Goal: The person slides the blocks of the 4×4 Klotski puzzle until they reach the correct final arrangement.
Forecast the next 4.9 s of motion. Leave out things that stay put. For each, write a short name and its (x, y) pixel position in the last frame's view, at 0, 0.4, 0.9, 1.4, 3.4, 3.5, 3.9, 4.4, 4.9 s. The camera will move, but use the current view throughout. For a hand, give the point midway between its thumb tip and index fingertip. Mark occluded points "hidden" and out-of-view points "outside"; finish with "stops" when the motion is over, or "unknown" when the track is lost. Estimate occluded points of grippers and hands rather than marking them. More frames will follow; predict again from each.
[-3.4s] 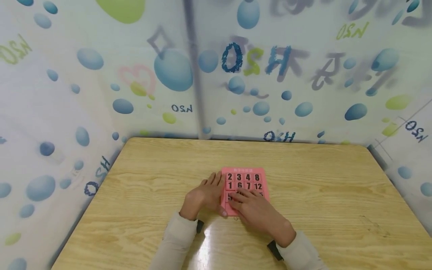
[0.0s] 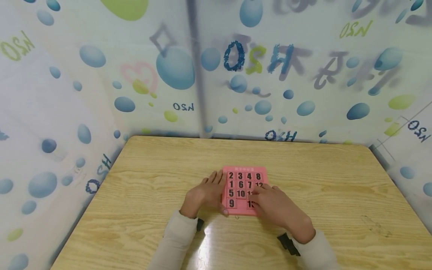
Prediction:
pink number 13 tile: (251, 204) (251, 204) (249, 204) (244, 203) stops
pink number 14 tile: hidden hidden hidden hidden (261, 204) (260, 204) (257, 204) (254, 204) (251, 204)
right hand: (247, 204) (251, 211) (247, 213) (242, 212) (258, 215) (257, 216) (254, 216) (251, 215) (249, 215)

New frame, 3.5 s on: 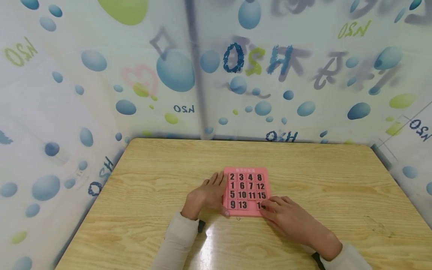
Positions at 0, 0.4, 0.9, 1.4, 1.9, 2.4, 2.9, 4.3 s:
pink number 14 tile: (261, 205) (258, 206) (255, 206) stops
pink number 15 tile: (262, 196) (262, 196) (262, 196) (262, 196) (262, 196) (262, 198) (262, 201) (262, 207)
right hand: (259, 217) (255, 217) (252, 217) (250, 217) (258, 204) (259, 206) (260, 210) (260, 214)

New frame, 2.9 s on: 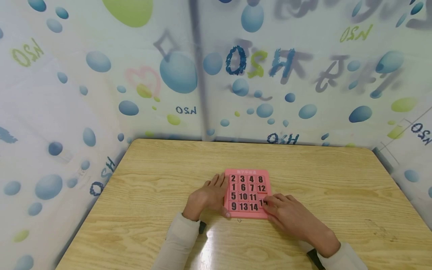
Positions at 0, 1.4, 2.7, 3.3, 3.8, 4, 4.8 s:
pink number 12 tile: (261, 188) (261, 188) (262, 190) (263, 197) stops
right hand: (261, 212) (261, 216) (258, 200) (259, 206) (259, 196) (259, 191) (257, 190)

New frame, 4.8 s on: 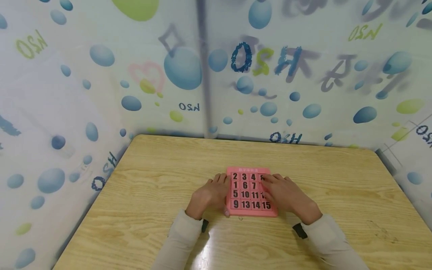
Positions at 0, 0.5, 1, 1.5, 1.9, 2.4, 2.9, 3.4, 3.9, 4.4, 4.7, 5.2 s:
pink number 8 tile: (262, 178) (263, 181) (264, 185) (263, 186) (263, 186) (263, 186) (263, 186) (263, 186) (263, 186) (263, 186) hidden hidden
pink number 4 tile: (253, 177) (253, 177) (253, 177) (253, 177) (253, 177) (254, 177) (256, 177) (260, 177) (262, 177) (262, 177) hidden hidden
right hand: (259, 188) (259, 192) (259, 195) (260, 196) (255, 187) (249, 187) (252, 186) (254, 186) (257, 186) (258, 186) (251, 184) (238, 185)

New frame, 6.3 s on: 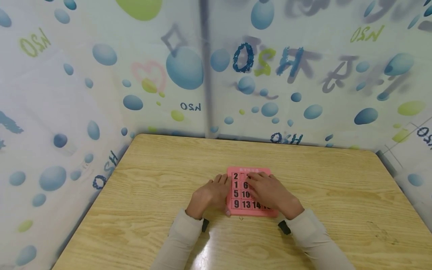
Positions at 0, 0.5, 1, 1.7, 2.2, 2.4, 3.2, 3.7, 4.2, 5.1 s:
pink number 2 tile: (236, 176) (236, 176) (236, 176) (236, 176) (236, 176) (238, 176) (243, 177) stops
right hand: (243, 186) (245, 185) (249, 186) (236, 184) (234, 186) (235, 185) (241, 185) (241, 186) (232, 194) (232, 187)

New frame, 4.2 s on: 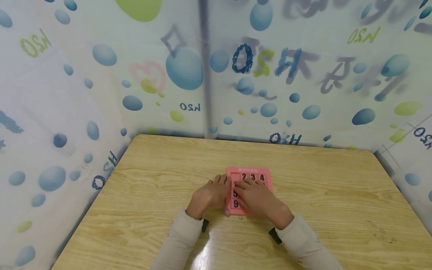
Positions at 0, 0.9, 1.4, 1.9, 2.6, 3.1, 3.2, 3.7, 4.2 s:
right hand: (231, 194) (231, 187) (231, 187) (233, 201) (232, 199) (232, 197) (232, 196) (233, 199) (231, 214)

